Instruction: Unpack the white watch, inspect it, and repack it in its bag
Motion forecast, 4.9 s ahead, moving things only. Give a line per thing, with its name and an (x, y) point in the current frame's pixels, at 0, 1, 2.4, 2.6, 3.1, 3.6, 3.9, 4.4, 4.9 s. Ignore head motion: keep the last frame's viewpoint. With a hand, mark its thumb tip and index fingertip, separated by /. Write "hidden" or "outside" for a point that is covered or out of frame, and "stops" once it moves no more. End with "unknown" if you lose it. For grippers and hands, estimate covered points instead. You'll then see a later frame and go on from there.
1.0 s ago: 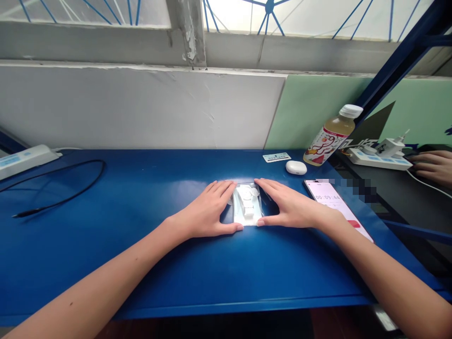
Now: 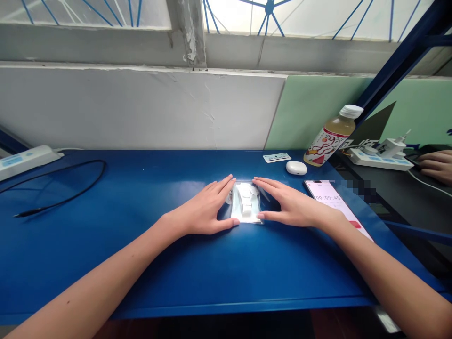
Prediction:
clear plastic bag with white card: (246, 202) (244, 198) (246, 191) (246, 198) (246, 201) stops
left hand: (239, 223)/(237, 181) (234, 214)/(229, 184) (231, 193)/(240, 191) (233, 190)/(238, 191) (236, 220)/(240, 188) (235, 219)/(233, 186) (235, 221)/(234, 187) (239, 216)/(236, 182) (240, 216)/(241, 190)
right hand: (260, 218)/(252, 182) (266, 213)/(259, 184) (266, 194)/(256, 190) (264, 193)/(258, 184) (260, 193)/(255, 187) (266, 217)/(258, 189) (265, 218)/(257, 188) (257, 212)/(252, 186) (261, 198)/(248, 191)

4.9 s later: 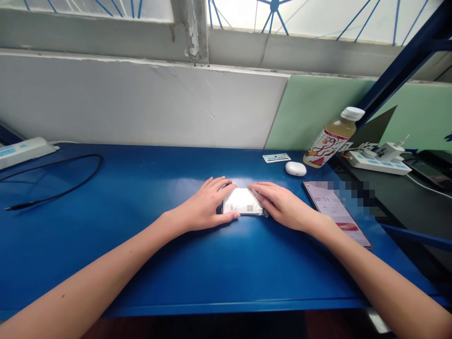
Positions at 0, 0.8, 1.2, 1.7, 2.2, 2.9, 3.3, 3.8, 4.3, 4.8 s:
white wristwatch: hidden hidden hidden hidden (262, 200) (263, 199) (270, 193) (289, 168) (265, 176) (234, 160)
left hand: (238, 215)/(239, 189) (232, 211)/(234, 188) (231, 210)/(234, 188) (237, 212)/(236, 189) (238, 210)/(239, 194) (236, 211)/(237, 190) (235, 209)/(234, 192) (233, 210)/(236, 186) (233, 192)/(231, 161) (237, 180)/(246, 194)
right hand: (259, 198)/(246, 190) (270, 191)/(260, 188) (273, 187)/(279, 174) (265, 202)/(252, 202) (257, 206)/(253, 201) (260, 208)/(253, 196) (271, 200)/(267, 192) (292, 169)/(289, 165) (262, 177)/(264, 173) (234, 124)/(224, 156)

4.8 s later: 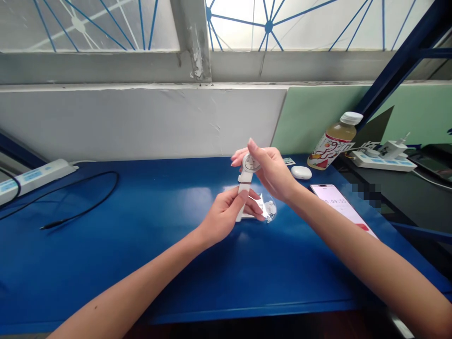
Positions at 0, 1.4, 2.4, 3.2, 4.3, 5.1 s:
white wristwatch: (247, 172) (245, 175) (249, 180) (249, 169) (248, 185) (255, 198)
left hand: (251, 190)/(260, 202) (249, 189)/(257, 198) (260, 199)/(269, 208) (260, 201)/(256, 185) (258, 198)/(267, 205) (253, 207)/(253, 189)
right hand: (246, 142)/(238, 169) (249, 156)/(230, 162) (238, 170)/(227, 164) (249, 150)/(249, 157) (253, 143)/(226, 160) (274, 204)/(260, 195)

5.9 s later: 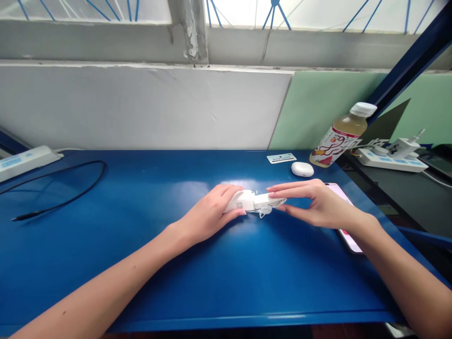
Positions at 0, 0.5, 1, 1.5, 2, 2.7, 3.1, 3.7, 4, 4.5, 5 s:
white wristwatch: (269, 201) (263, 200) (260, 205) (259, 206) hidden hidden hidden hidden hidden hidden hidden
left hand: (244, 211)/(246, 193) (243, 216)/(245, 197) (246, 219)/(246, 199) (248, 220)/(248, 200) (247, 220)/(247, 199) (249, 221)/(248, 198) (251, 230)/(249, 198) (251, 231)/(249, 199) (250, 229)/(249, 199) (246, 222)/(250, 200) (246, 222)/(250, 201)
right hand: (282, 208)/(268, 198) (278, 206)/(263, 200) (272, 208)/(264, 201) (262, 215)/(258, 204) (274, 201)/(266, 197) (269, 206)/(261, 182) (277, 199)/(267, 193) (263, 214)/(255, 207) (262, 219)/(252, 210) (259, 224)/(253, 214) (261, 217)/(251, 216)

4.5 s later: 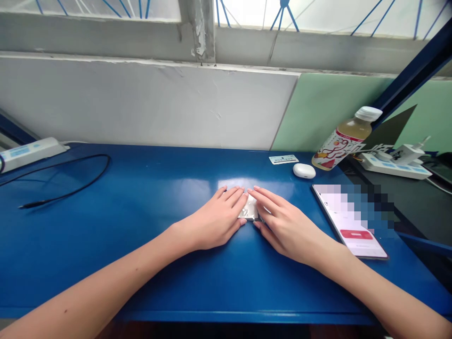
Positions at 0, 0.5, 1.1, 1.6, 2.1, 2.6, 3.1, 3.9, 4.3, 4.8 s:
white wristwatch: hidden hidden hidden (264, 200) (261, 207) (261, 207) (256, 205) (255, 206) (254, 206) (256, 208)
clear plastic bag with white card: (248, 207) (248, 206) (254, 205) (261, 204) (260, 212) (261, 213) (255, 210) (254, 212) (252, 210) (250, 209)
left hand: (246, 220)/(251, 199) (246, 220)/(251, 200) (245, 217)/(259, 197) (246, 204)/(244, 203) (237, 202)/(239, 198) (238, 204)/(237, 193) (251, 238)/(247, 188) (251, 238)/(251, 189) (245, 232)/(245, 183) (242, 217)/(241, 185)
right hand: (259, 223)/(253, 213) (262, 216)/(252, 214) (270, 201)/(265, 197) (276, 185)/(273, 187) (269, 191)/(271, 196) (270, 227)/(263, 189) (271, 236)/(264, 186) (271, 237)/(262, 186) (272, 223)/(263, 186) (274, 221)/(264, 190)

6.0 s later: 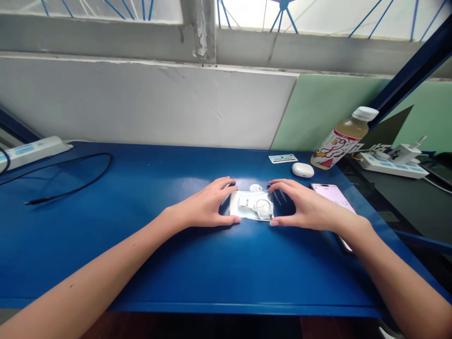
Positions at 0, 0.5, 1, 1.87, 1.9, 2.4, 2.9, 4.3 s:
white wristwatch: (257, 206) (257, 205) (254, 193) hidden hidden hidden hidden hidden
clear plastic bag with white card: (252, 205) (252, 205) (251, 196) (253, 203) stops
left hand: (239, 222)/(239, 189) (241, 224)/(240, 190) (240, 202)/(242, 192) (241, 221)/(246, 188) (241, 221)/(245, 188) (242, 223)/(241, 189) (242, 222)/(240, 189) (246, 221)/(245, 194)
right hand: (274, 224)/(269, 193) (274, 221)/(269, 194) (276, 201)/(265, 196) (274, 213)/(266, 186) (274, 218)/(266, 186) (273, 225)/(265, 189) (274, 224)/(266, 188) (273, 203)/(255, 195)

